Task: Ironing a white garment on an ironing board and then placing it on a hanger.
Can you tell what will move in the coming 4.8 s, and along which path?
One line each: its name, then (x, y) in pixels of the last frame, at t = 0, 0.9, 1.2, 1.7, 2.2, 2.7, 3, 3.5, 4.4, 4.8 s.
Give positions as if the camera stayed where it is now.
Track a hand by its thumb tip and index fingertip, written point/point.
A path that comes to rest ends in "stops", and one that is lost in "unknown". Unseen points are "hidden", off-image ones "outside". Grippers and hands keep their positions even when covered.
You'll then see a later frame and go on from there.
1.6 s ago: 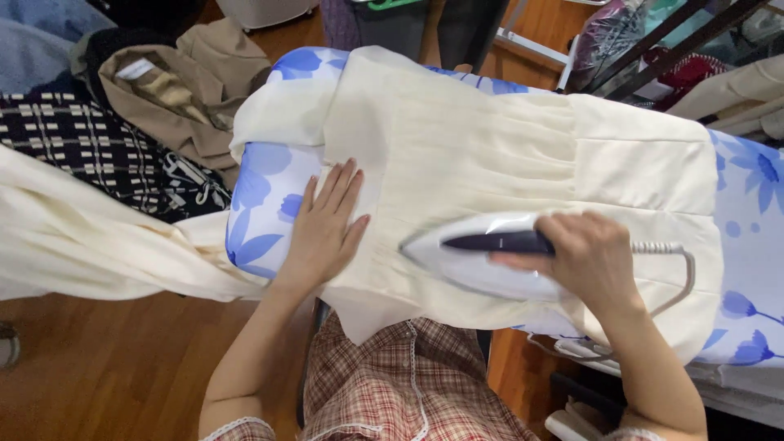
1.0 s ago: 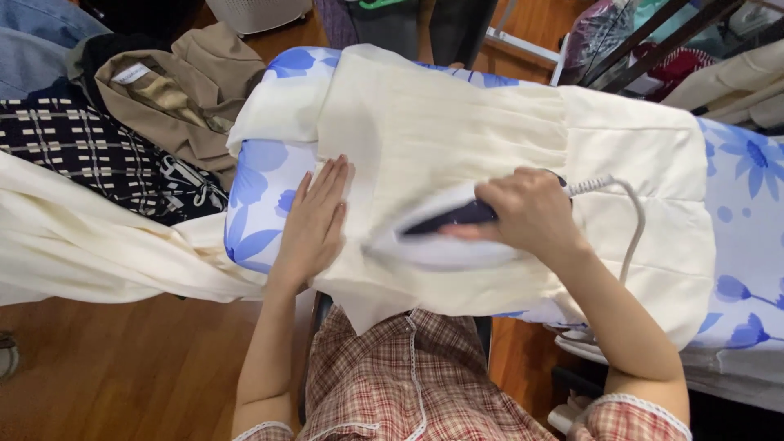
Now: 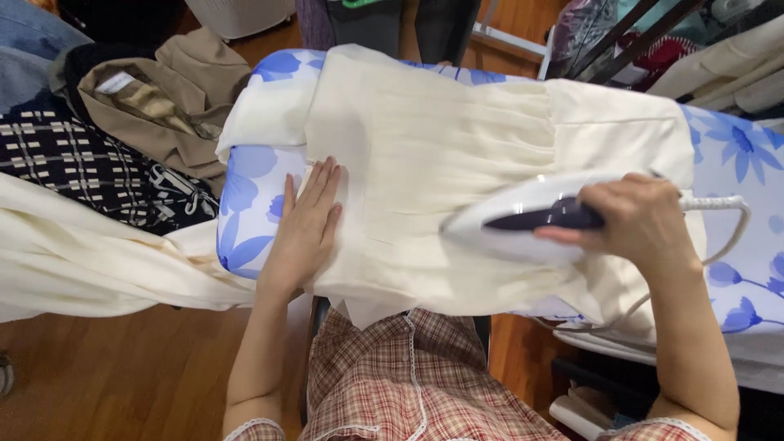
white and purple steam iron: (546, 220) (500, 183) (503, 145) (558, 110) (560, 121) (546, 137) (547, 111) (539, 121) (534, 132) (516, 145)
left hand: (337, 206)/(340, 168) (382, 97)/(369, 65) (361, 87)/(342, 57) stops
right hand: (545, 235)/(591, 219) (504, 193)/(534, 157) (499, 134)/(549, 123) (581, 63)/(602, 66) (577, 80)/(582, 56) (558, 118)/(559, 98) (561, 71)/(577, 64) (552, 85)/(564, 75) (548, 112)/(574, 106) (527, 124)/(540, 108)

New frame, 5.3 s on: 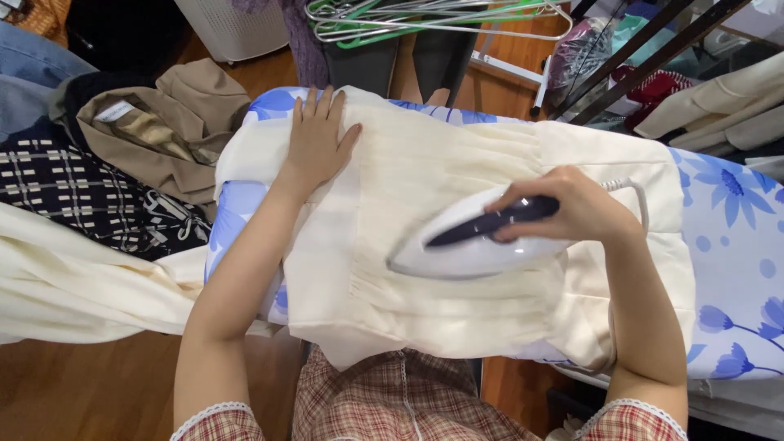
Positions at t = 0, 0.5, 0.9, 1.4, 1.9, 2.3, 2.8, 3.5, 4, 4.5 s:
white and purple steam iron: (485, 233) (460, 217) (459, 210) (458, 219) (463, 219) (467, 199) (463, 211) (471, 205) (477, 230) (526, 215)
right hand: (502, 241)/(496, 214) (473, 223)/(470, 197) (465, 196)/(473, 171) (470, 214)/(475, 189) (476, 226)/(478, 202) (474, 184)/(485, 162) (473, 206)/(477, 183) (480, 195)/(485, 167) (493, 240)/(491, 214) (547, 197)/(545, 190)

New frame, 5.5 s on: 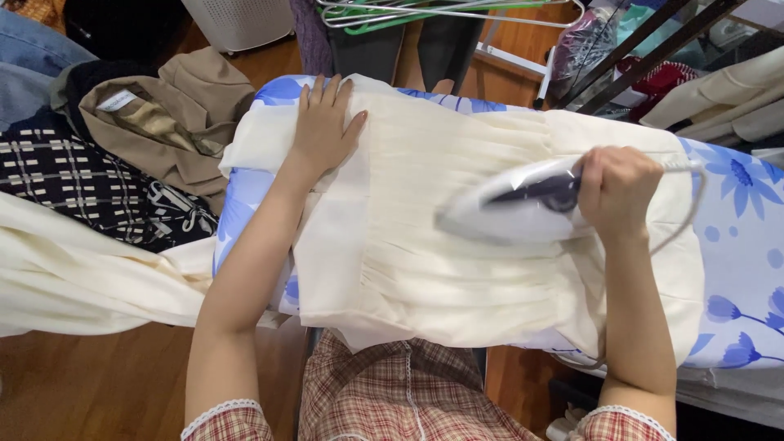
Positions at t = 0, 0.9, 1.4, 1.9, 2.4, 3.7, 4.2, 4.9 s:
white and purple steam iron: (534, 202) (545, 197) (542, 196) (543, 196) (548, 213) (554, 194) (564, 233) (570, 279)
right hand: (598, 150)/(583, 178) (605, 151)/(604, 182) (605, 154)/(596, 178) (604, 153)/(596, 177) (590, 173)/(580, 191) (613, 146)/(614, 185) (623, 192)/(629, 239) (614, 254)/(622, 280)

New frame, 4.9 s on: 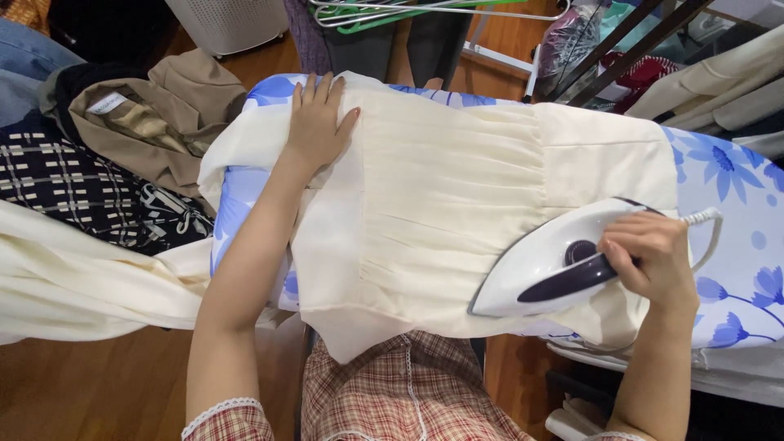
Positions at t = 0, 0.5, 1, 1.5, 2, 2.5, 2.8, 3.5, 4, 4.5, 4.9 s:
white and purple steam iron: (566, 262) (549, 236) (502, 194) (440, 176) (439, 175) (441, 176) (442, 175) (442, 175) (443, 180) (436, 182) (427, 200)
right hand: (608, 235)/(616, 262) (612, 198)/(612, 233) (546, 146)/(547, 170) (466, 123)/(479, 151) (469, 125)/(481, 153) (463, 121)/(474, 153) (464, 122)/(473, 152) (461, 122)/(473, 152) (458, 129)/(477, 158) (451, 134)/(466, 165) (439, 147)/(455, 174)

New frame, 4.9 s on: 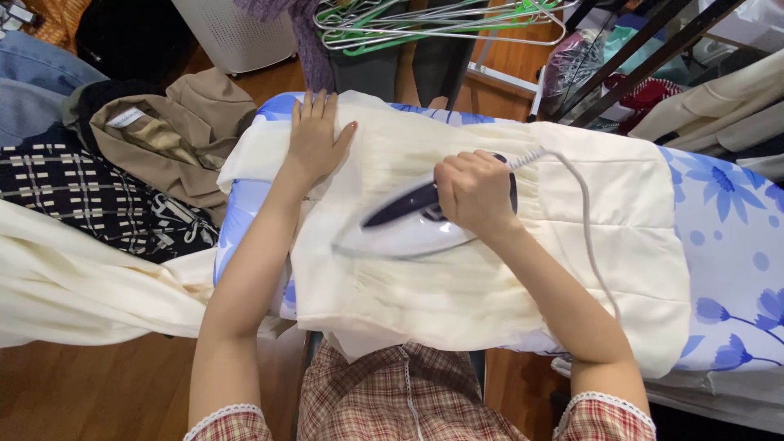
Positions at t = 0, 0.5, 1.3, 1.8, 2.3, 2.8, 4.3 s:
white and purple steam iron: (423, 217) (423, 229) (496, 303) (581, 266) (564, 249) (569, 157) (514, 165)
right hand: (434, 166)/(450, 191) (435, 185)/(453, 207) (520, 304)/(534, 312) (643, 234)/(643, 277) (632, 222)/(616, 239) (632, 102)/(624, 140) (544, 122)/(565, 143)

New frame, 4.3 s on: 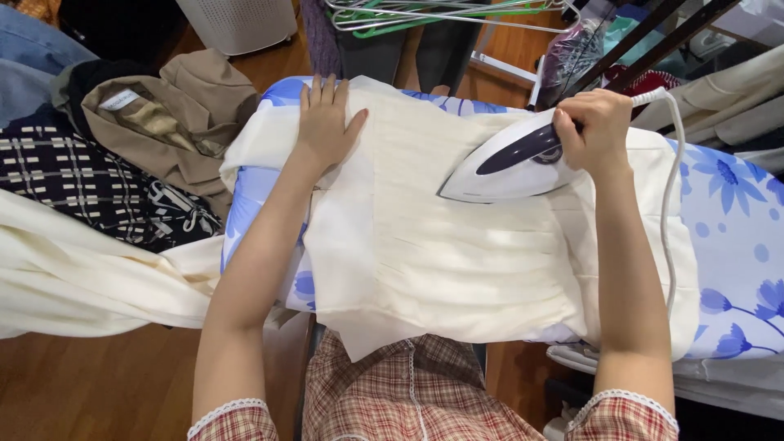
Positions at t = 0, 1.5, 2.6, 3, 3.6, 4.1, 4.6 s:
white and purple steam iron: (527, 157) (464, 113) (486, 257) (603, 285) hidden hidden outside
left hand: (364, 110)/(346, 81) (347, 105)/(344, 81) stops
right hand: (560, 113)/(580, 135) (483, 50)/(502, 89) (498, 237)/(521, 248) (655, 259)/(650, 273) unknown

